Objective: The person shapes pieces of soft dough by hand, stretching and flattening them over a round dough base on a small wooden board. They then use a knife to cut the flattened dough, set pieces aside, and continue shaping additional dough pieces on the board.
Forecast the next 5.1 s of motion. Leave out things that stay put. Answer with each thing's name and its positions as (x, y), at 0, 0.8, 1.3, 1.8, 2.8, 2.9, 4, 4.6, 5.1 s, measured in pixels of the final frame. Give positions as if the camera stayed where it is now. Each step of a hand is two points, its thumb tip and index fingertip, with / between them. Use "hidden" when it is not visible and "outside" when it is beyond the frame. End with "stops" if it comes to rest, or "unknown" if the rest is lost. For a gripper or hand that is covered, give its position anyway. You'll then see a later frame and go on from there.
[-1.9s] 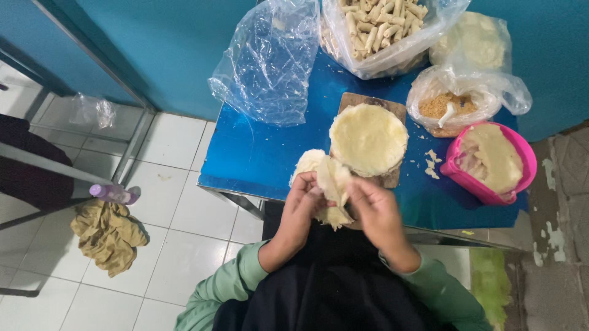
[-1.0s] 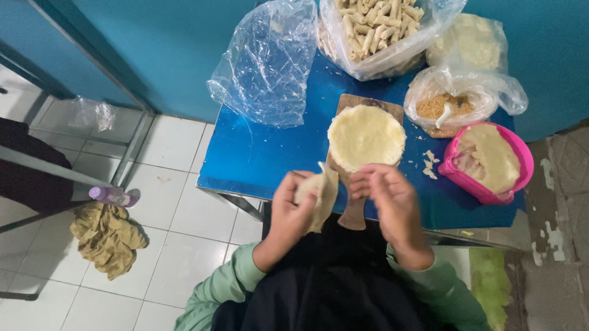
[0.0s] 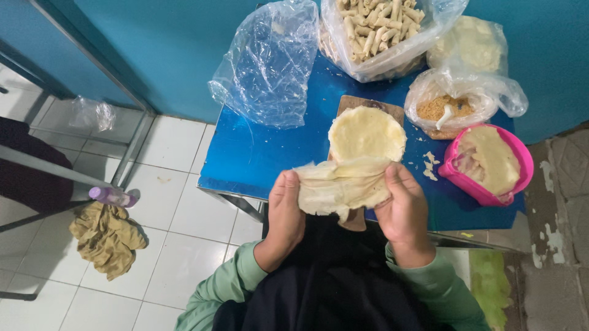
thin round dough sheet: (348, 189) (410, 142) (364, 144) (366, 139) hidden hidden hidden hidden hidden
thin round dough sheet: (315, 177) (258, 186) (261, 191) (297, 189) (364, 143) (364, 144) (371, 147) stops
clear plastic bag of dough sheets: (469, 50) (469, 50) (469, 50) (469, 50) (469, 50) (469, 50) (460, 58) (469, 50) (458, 53)
left hand: (290, 173)/(307, 173) (229, 172)/(247, 167) (233, 171)/(253, 169) (275, 180)/(289, 180) (342, 135)/(336, 136) (341, 135)/(336, 132) (275, 318)/(307, 285) unknown
right hand: (393, 168)/(377, 161) (435, 114)/(425, 114) (374, 136)/(382, 96) (338, 184)/(346, 138) (380, 137)/(386, 104) (384, 136)/(393, 101) (452, 113)/(464, 105) (502, 58)/(524, 50) (449, 86)/(449, 77)

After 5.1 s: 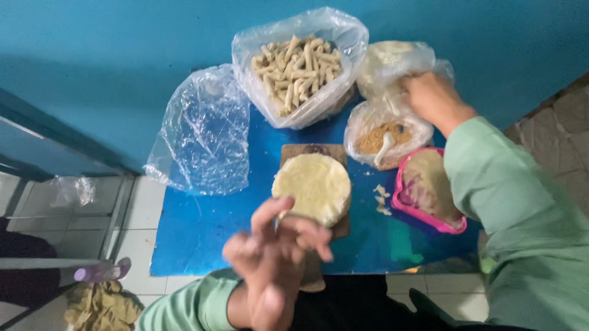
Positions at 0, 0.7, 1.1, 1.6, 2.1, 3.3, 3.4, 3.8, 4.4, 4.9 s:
clear plastic bag of dough sheets: (400, 66) (419, 72) (422, 74) (424, 73) (418, 73) (412, 81) stops
stack of round dough sheets: hidden hidden hidden hidden hidden (381, 123) (356, 129) (308, 136) (293, 175) (258, 168)
left hand: (273, 294)/(254, 240) (339, 162)/(349, 150) (348, 149)/(361, 151) (386, 124)/(385, 104) (382, 109)/(380, 86) (325, 130)/(359, 122) (320, 151)/(341, 136) (292, 160)/(278, 139) (264, 176)/(283, 158) (234, 179)/(249, 156)
right hand: (402, 97)/(401, 87) (411, 59)/(416, 54) (421, 67)/(422, 56) (415, 74)/(417, 64) (401, 93)/(406, 79) (418, 101)/(403, 87) (390, 103)/(375, 92) (334, 127)/(328, 118) (315, 137)/(316, 122) (328, 128)/(338, 133)

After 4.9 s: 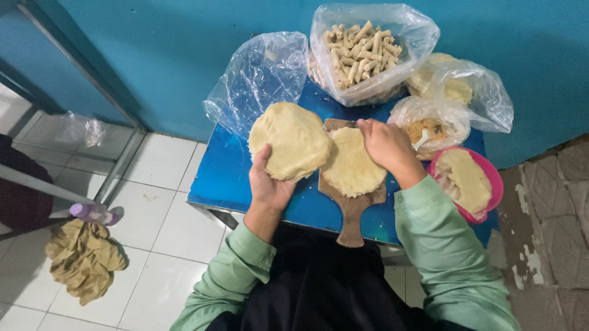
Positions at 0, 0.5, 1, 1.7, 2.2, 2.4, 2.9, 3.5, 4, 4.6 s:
stack of round dough sheets: (290, 141) (300, 144) (306, 146) (301, 147) (305, 145) (317, 129) (340, 124) (329, 123) (306, 102) (309, 106)
thin round dough sheet: hidden hidden hidden hidden hidden hidden hidden (397, 120) (357, 150) (347, 167)
left hand: (266, 145)/(283, 128) (275, 146)/(305, 134) (277, 146)/(308, 135) (276, 149)/(306, 135) (292, 156)/(314, 137) (322, 161)/(325, 125) (339, 135)/(343, 114) (305, 118)/(325, 111) (286, 100)/(304, 93) (290, 105)/(306, 98)
right hand: (361, 121)/(366, 130) (312, 173)/(318, 159) (307, 184)/(308, 172) (307, 183)/(308, 175) (316, 177)/(313, 174) (326, 159)/(326, 155) (351, 129)/(351, 122) (432, 104)/(432, 107) (379, 130)/(376, 128) (357, 154)/(363, 126)

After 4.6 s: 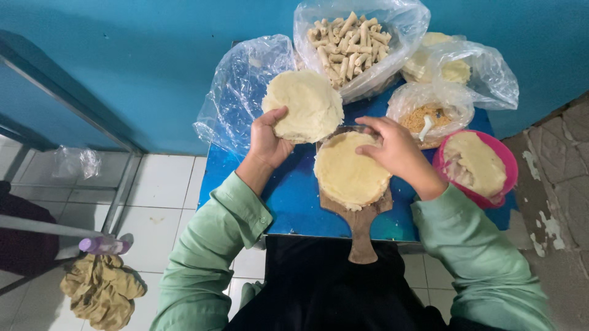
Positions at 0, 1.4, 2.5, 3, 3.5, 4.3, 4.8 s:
stack of round dough sheets: (302, 106) (328, 116) (326, 126) (299, 101) (291, 98) (297, 102) (300, 106)
thin round dough sheet: hidden hidden (368, 102) (427, 94) (355, 158) (353, 167) (352, 168)
left hand: (282, 108)/(298, 98) (320, 149)/(326, 109) (308, 118)/(324, 113) (271, 97)/(291, 86) (268, 98)/(285, 87) (275, 100)/(293, 91) (278, 101)/(295, 92)
right hand: (359, 148)/(360, 119) (333, 133)/(335, 133) (391, 89)/(383, 90) (482, 63)/(469, 72) (371, 126)/(365, 125) (368, 200)/(373, 183) (377, 204)/(371, 191)

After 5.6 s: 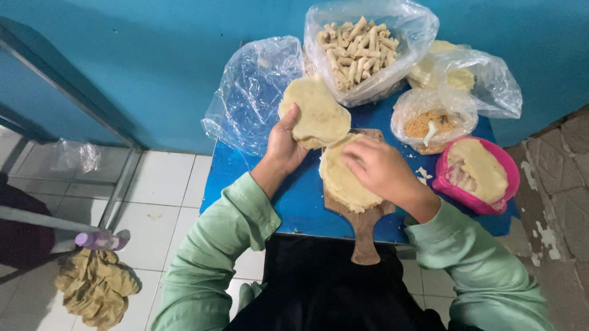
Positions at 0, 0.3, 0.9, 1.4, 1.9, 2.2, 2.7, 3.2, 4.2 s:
stack of round dough sheets: (314, 112) (318, 113) (323, 120) (323, 119) (324, 119) (325, 120) (324, 120) (328, 122) (320, 113)
left hand: (292, 105)/(314, 98) (295, 106)/(324, 103) (320, 129)/(331, 111) (308, 114)/(330, 113) (313, 136)/(324, 111) (317, 145)/(320, 102) (324, 127)/(324, 103) (325, 125)/(327, 98) (287, 102)/(307, 93)
right hand: (341, 162)/(344, 156) (322, 147)/(331, 134) (338, 132)/(341, 127) (327, 157)/(326, 149) (323, 151)/(328, 143) (333, 143)/(334, 142) (319, 154)/(338, 116) (333, 139)/(346, 100) (439, 92)/(415, 86)

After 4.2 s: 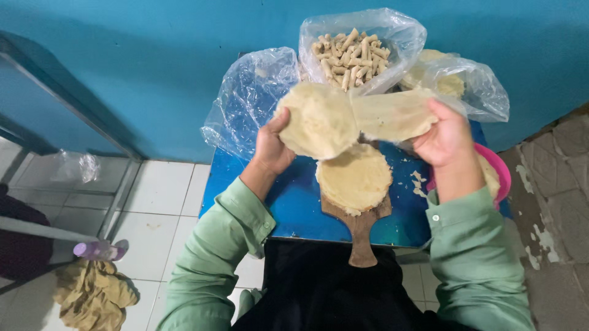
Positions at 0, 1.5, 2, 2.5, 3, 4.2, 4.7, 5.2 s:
stack of round dough sheets: (317, 120) (296, 116) (272, 104) (325, 174) (326, 183) (344, 217) stops
thin round dough sheet: (394, 115) (351, 172) (357, 173) stops
left hand: (284, 110)/(304, 101) (271, 110)/(288, 102) (244, 112)/(265, 93) (297, 184)/(324, 165) (313, 216)/(322, 173) (347, 234)/(349, 195) (333, 222)/(343, 196) (304, 208)/(325, 193)
right hand: (431, 98)/(407, 93) (355, 147)/(356, 128) (331, 187)/(325, 152) (337, 222)/(340, 210) (339, 227)/(341, 215) (351, 223)/(347, 209) (356, 220)/(348, 216) (377, 214)/(361, 208)

